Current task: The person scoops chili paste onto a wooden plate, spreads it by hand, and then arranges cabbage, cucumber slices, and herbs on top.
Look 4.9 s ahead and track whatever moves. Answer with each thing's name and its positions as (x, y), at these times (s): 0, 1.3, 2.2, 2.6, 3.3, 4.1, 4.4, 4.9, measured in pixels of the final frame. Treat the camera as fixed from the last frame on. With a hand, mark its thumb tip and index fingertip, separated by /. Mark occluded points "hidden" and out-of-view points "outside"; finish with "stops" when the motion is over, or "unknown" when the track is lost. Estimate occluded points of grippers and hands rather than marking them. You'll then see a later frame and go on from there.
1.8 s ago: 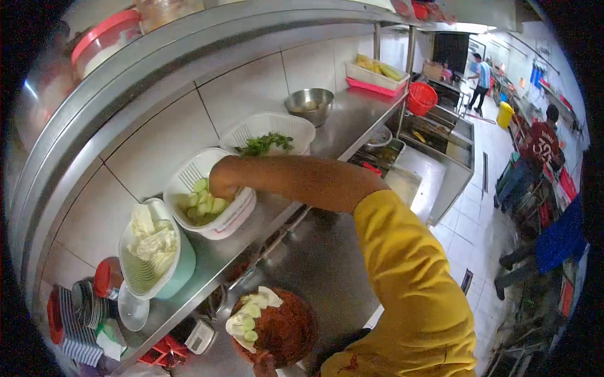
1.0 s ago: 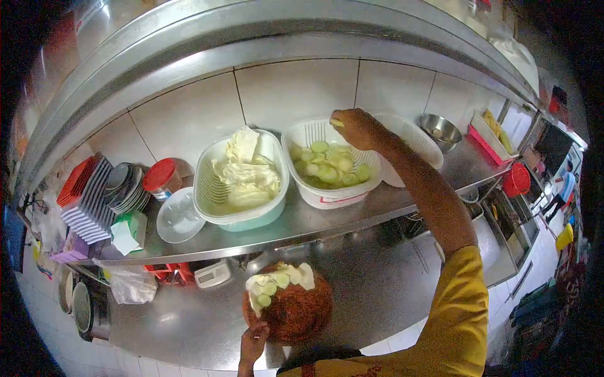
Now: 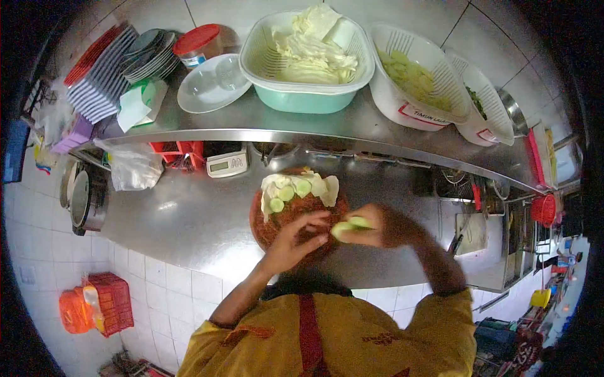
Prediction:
white plastic herb basket: (479, 102) (479, 102) (488, 193) (396, 246) (391, 245) stops
small bunch of cucumber slices: (348, 226) (323, 198) stops
green herb sprig: hidden hidden hidden hidden (401, 226) (336, 231) (333, 222) (332, 194)
left hand: (321, 237)/(324, 220) (312, 195)/(310, 191) (347, 247)/(344, 243) (376, 256)/(367, 251) (369, 253)/(365, 249) (336, 240)/(337, 236) (323, 230)/(324, 225) (323, 205)/(318, 198)
right hand: (344, 238)/(345, 234) (349, 214)/(345, 205) (476, 259)/(478, 249) (386, 287)/(385, 277) (413, 229)/(412, 226) (341, 241)/(335, 238) (334, 224)/(336, 212) (336, 192)/(337, 189)

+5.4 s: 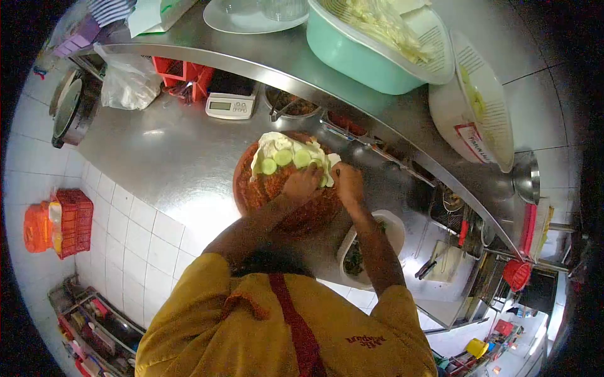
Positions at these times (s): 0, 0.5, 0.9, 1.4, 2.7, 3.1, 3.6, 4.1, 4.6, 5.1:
green herb sprig: hidden hidden hidden hidden (365, 230) (387, 241) (367, 235) (328, 180) (320, 160) (316, 157)
left hand: (319, 191)/(318, 168) (323, 187)/(323, 170) (335, 202)/(332, 194) (359, 235)/(356, 229) (361, 269)/(359, 260) (383, 250)/(387, 240) (372, 235)/(371, 233) (320, 182)/(320, 175) (312, 169)/(312, 158) (307, 168)/(304, 162)
right hand: (334, 171)/(337, 171) (340, 181)/(344, 169) (394, 249)/(398, 245) (371, 253)/(373, 252) (381, 232)/(384, 228) (402, 245)/(397, 241) (370, 239)/(370, 232) (338, 181)/(339, 178) (331, 158)/(331, 157) (323, 159)/(323, 157)

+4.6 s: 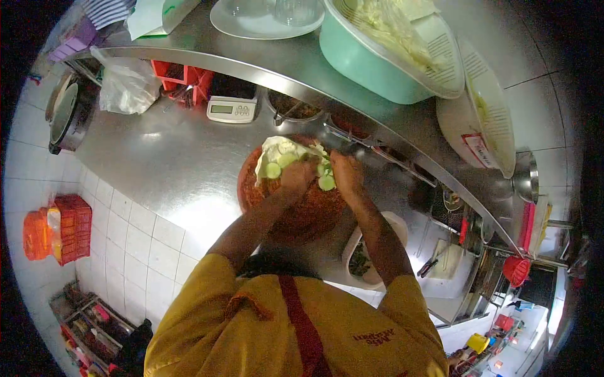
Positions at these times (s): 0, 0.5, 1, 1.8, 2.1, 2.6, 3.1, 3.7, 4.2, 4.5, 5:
green herb sprig: hidden hidden hidden hidden hidden (373, 254) (383, 254) (371, 235) (326, 165) (315, 158) (314, 155)
left hand: (316, 173)/(316, 161) (311, 171)/(308, 165) (312, 172)/(307, 169) (340, 199)/(338, 194) (347, 215)/(345, 208) (353, 228)/(349, 222) (384, 253)/(382, 247) (365, 240)/(363, 238) (316, 180)/(310, 171) (301, 162)/(296, 162) (298, 163)/(299, 152)
right hand: (335, 161)/(335, 160) (327, 162)/(327, 160) (338, 168)/(339, 165) (386, 247)/(390, 240) (376, 253)/(379, 246) (381, 262)/(382, 259) (394, 267)/(393, 264) (388, 249)/(392, 234) (343, 176)/(344, 171) (328, 161)/(331, 157) (324, 156)/(328, 150)

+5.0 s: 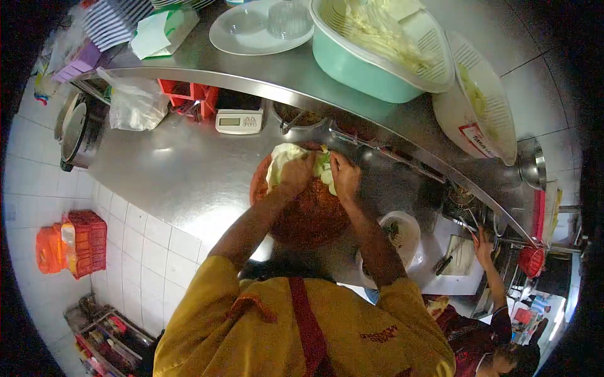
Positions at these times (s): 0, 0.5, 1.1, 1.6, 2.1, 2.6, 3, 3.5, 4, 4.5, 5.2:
green herb sprig: hidden hidden hidden hidden hidden (403, 237) (318, 166) (318, 155) (318, 161) stops
small bunch of green herb sprigs: hidden hidden hidden hidden hidden hidden hidden hidden hidden (392, 247) (411, 256)
left hand: (307, 169)/(307, 158) (305, 172)/(311, 157) (305, 171)/(306, 159) (305, 178)/(303, 168) (301, 173)/(298, 164) (324, 169)/(325, 154) (305, 155)/(311, 145) (315, 147)/(316, 141) (325, 183)/(323, 178) (380, 249)/(378, 243) (408, 261)/(407, 255)
right hand: (331, 160)/(335, 154) (328, 164)/(328, 159) (322, 164)/(325, 154) (396, 210)/(391, 205) (394, 262)/(394, 257) (408, 244)/(409, 238) (325, 172)/(328, 159) (321, 165)/(325, 153) (414, 241)/(415, 234) (391, 258)/(391, 254) (411, 268)/(414, 257)

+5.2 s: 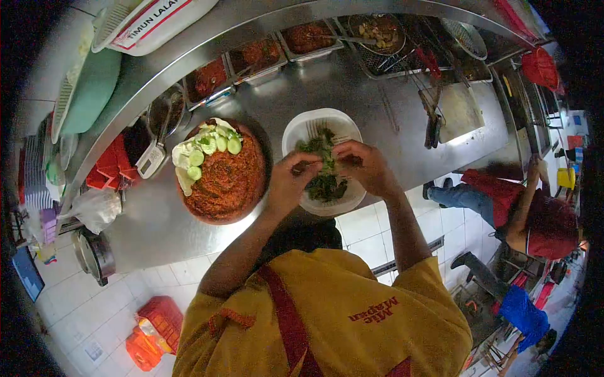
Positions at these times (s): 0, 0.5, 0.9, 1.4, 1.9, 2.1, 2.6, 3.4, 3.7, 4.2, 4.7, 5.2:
small bunch of green herb sprigs: (324, 156) (324, 156) (291, 159) (276, 167) (317, 166) (316, 172) (311, 176) (261, 179) (228, 179) (193, 149) (190, 154) (188, 151)
left hand: (319, 165)/(317, 159) (322, 166)/(320, 166) (283, 162)/(282, 160) (277, 180)/(273, 163) (304, 180)/(301, 165) (303, 181)/(305, 173) (304, 185)/(307, 180) (257, 192)/(241, 169) (215, 189)/(199, 172) (196, 159)/(196, 156) (189, 163)/(187, 160) (183, 159)/(186, 157)
right hand: (338, 169)/(337, 154) (332, 166)/(334, 153) (330, 171)/(331, 161) (324, 172)/(326, 169) (327, 173)/(326, 161) (326, 184)/(323, 172) (323, 187)/(320, 183) (257, 194)/(249, 168) (224, 183)/(225, 177) (178, 149)/(178, 145) (182, 154)/(187, 151) (183, 153)/(182, 152)

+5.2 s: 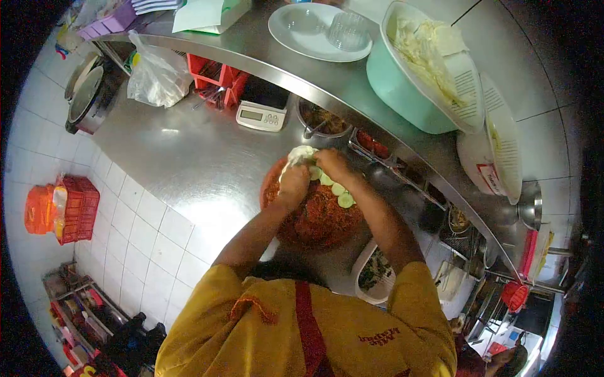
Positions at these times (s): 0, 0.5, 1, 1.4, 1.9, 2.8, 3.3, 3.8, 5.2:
left hand: (307, 166)/(304, 163) (304, 173)/(301, 167) (304, 172)/(301, 170) (302, 174)/(302, 166) (306, 173)/(304, 164) (306, 176)/(305, 166) (334, 229)/(331, 223) (352, 236)/(354, 230) (374, 277)/(368, 280)
right hand: (315, 164)/(313, 161) (312, 152)/(311, 144) (309, 160)/(308, 156) (314, 149)/(314, 145) (316, 162)/(316, 158) (352, 177)/(348, 166) (416, 283)/(418, 279) (384, 268)/(384, 266) (397, 257)/(397, 255)

